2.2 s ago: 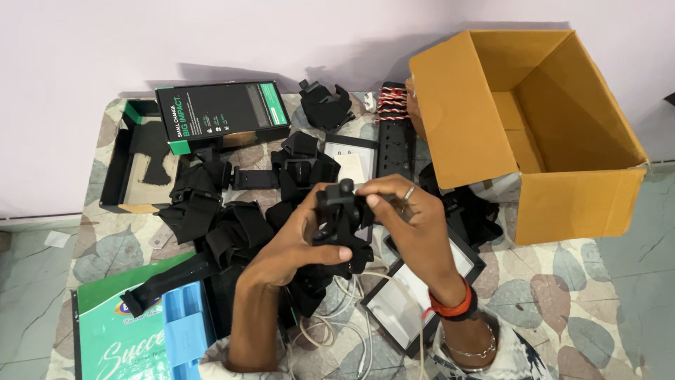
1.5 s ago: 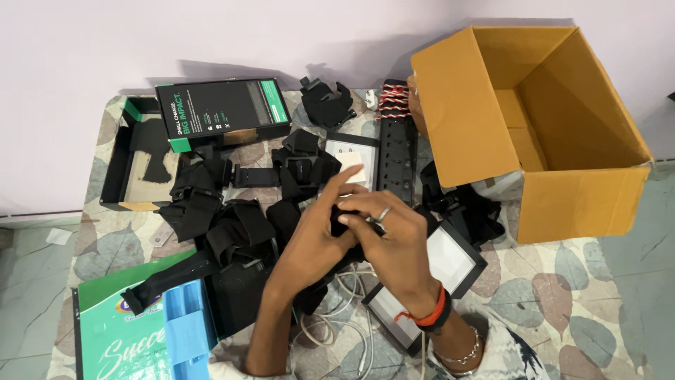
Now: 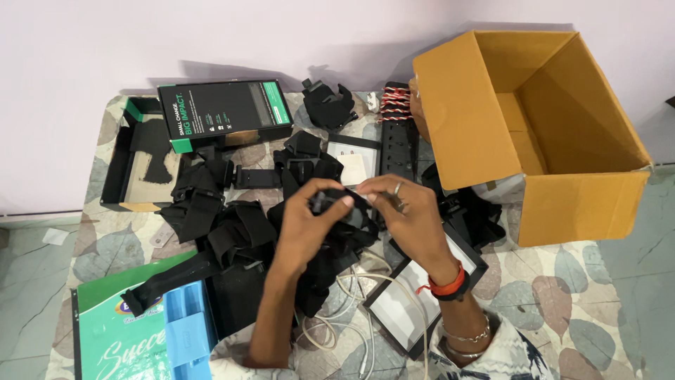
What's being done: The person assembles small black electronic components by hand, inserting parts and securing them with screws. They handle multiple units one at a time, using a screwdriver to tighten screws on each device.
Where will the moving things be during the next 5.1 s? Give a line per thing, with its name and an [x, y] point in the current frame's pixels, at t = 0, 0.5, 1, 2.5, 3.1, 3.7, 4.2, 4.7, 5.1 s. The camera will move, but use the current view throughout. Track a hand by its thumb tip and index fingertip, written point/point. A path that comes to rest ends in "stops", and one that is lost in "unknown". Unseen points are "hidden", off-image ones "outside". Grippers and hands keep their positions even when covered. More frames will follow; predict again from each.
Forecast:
black head strap with phone mount: [340, 211] [315, 198] [320, 193] [358, 215] [355, 220] [356, 220] [355, 222] [357, 217] [333, 197]
left hand: [352, 200]/[345, 189] [327, 181]/[293, 152] [329, 192]/[315, 149] [368, 233]/[352, 191] [360, 238]/[355, 189] [360, 235]/[356, 188] [361, 242]/[358, 197] [358, 235]/[359, 189] [359, 198]/[338, 176]
right hand: [372, 198]/[363, 189] [351, 230]/[354, 204] [361, 203]/[364, 191] [369, 211]/[378, 203] [363, 207]/[384, 217] [357, 211]/[382, 218] [362, 208]/[383, 224] [370, 195]/[383, 218] [368, 196]/[370, 180]

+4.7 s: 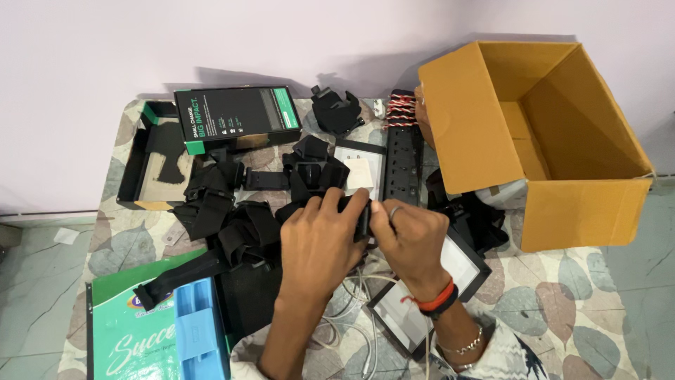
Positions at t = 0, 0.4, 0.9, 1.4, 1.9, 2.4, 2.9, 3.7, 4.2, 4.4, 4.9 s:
black head strap with phone mount: [361, 220] [338, 200] [358, 199] [367, 195] [478, 146] [570, 110] [552, 118] [557, 154] hidden hidden hidden
black head strap with phone mount: [308, 170] [308, 170] [308, 170] [308, 170] [308, 170] [308, 170] [308, 170] [308, 170] [308, 170] [327, 163] [312, 166]
left hand: [361, 238]/[362, 193] [362, 202]/[343, 180] [348, 207]/[344, 158] [364, 197]/[351, 170] [469, 141]/[462, 109] [550, 96]/[540, 61] [530, 117]/[544, 80] [497, 151]/[499, 129] [390, 170]/[381, 147] [359, 167]/[356, 149] [345, 175]/[344, 161]
right hand: [374, 199]/[386, 221] [372, 199]/[374, 184] [367, 213]/[373, 167] [398, 189]/[371, 182] [500, 160]/[480, 137] [583, 96]/[561, 103] [553, 93]/[534, 104] [585, 114]/[596, 92] [453, 201]/[448, 174] [427, 199]/[426, 177] [413, 196]/[411, 175]

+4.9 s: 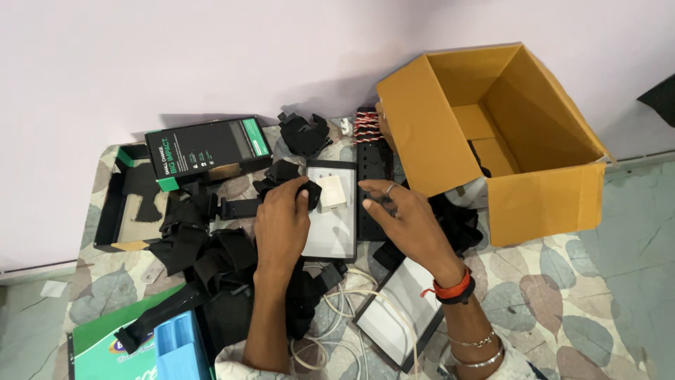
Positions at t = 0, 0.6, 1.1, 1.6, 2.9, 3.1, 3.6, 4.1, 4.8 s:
black head strap with phone mount: [284, 188] [286, 190] [289, 189] [288, 189] [336, 200] [332, 198] [325, 204] [344, 198] [329, 207]
left hand: [304, 192]/[303, 180] [293, 208]/[306, 178] [312, 207]/[311, 176] [319, 205]/[311, 178] [318, 186]/[316, 164] [303, 184]/[305, 159] [274, 189]/[294, 178] [320, 210]/[327, 201] [289, 209]/[299, 214]
right hand: [367, 205]/[365, 186] [352, 211]/[349, 196] [348, 210]/[347, 192] [347, 213]/[348, 189] [337, 229]/[366, 161] [337, 234]/[373, 156] [341, 248]/[334, 209] [362, 215]/[341, 209] [356, 234]/[356, 216]

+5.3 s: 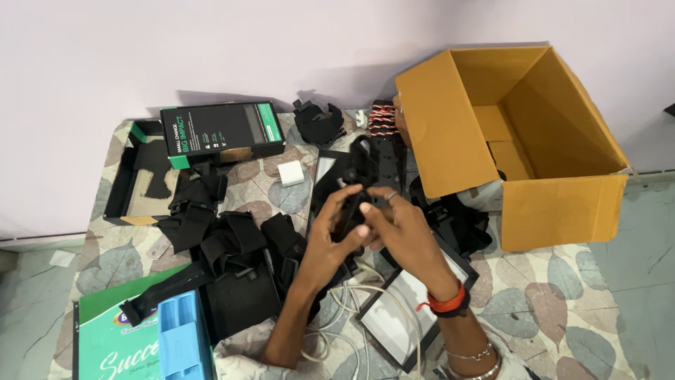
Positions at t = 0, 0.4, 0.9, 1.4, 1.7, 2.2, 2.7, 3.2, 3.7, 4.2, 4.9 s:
black head strap with phone mount: [351, 192] [374, 215] [350, 206] [342, 220] [368, 214] [366, 213] [362, 219] [350, 220] [351, 233] [356, 230] [358, 228]
left hand: [365, 229]/[359, 192] [374, 257]/[372, 217] [302, 193]/[322, 175] [319, 200]/[315, 175] [317, 203]/[312, 183] [336, 210]/[299, 193] [358, 219]/[325, 193] [324, 199]/[336, 190] [319, 194]/[305, 166] [337, 205]/[331, 172] [331, 212]/[346, 173]
right hand: [364, 208]/[367, 196] [402, 188]/[405, 162] [369, 238]/[368, 224] [373, 246]/[361, 233] [387, 199]/[394, 190] [385, 195]/[399, 202] [365, 206]/[370, 212] [366, 214]/[361, 226] [356, 244]/[353, 230] [354, 227]/[367, 221] [353, 227]/[356, 196]

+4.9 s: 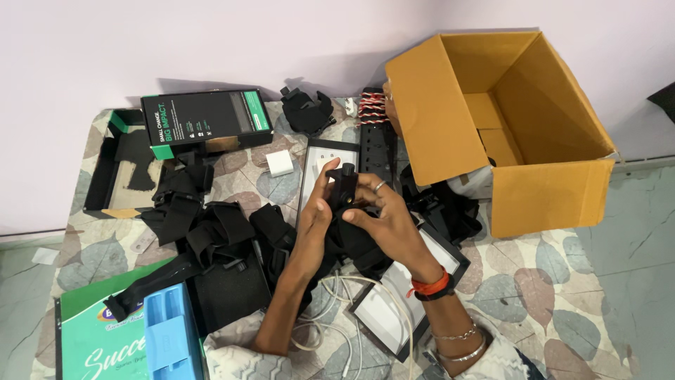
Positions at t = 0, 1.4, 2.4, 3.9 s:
black head strap with phone mount: [348, 216] [335, 202] [343, 202] [384, 208]
left hand: [320, 200]/[335, 161] [317, 193]/[328, 184] [312, 190]/[320, 181] [355, 226]/[355, 192]
right hand: [342, 215]/[345, 184] [336, 254]/[339, 180] [379, 237]/[362, 184] [390, 217]/[391, 186]

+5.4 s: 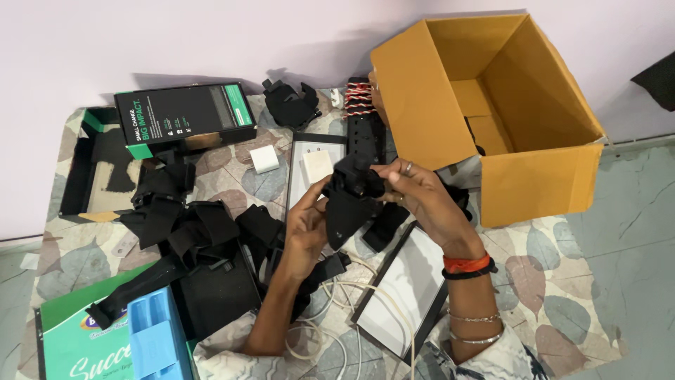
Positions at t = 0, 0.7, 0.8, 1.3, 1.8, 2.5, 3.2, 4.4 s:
black head strap with phone mount: [351, 196] [356, 188] [355, 190] [342, 182] [335, 181] [314, 187] [307, 185] [302, 187]
left hand: [326, 240]/[336, 176] [323, 229]/[329, 168] [327, 220]/[329, 166] [320, 205]/[310, 177] [345, 211]/[299, 160] [320, 200]/[305, 181] [304, 205]/[297, 181] [289, 198]/[303, 186]
right hand: [390, 171]/[379, 173] [387, 184]/[387, 169] [381, 187]/[384, 171] [333, 209]/[358, 159] [351, 187]/[347, 170] [327, 202]/[331, 183] [336, 195]/[347, 177] [349, 192]/[347, 198]

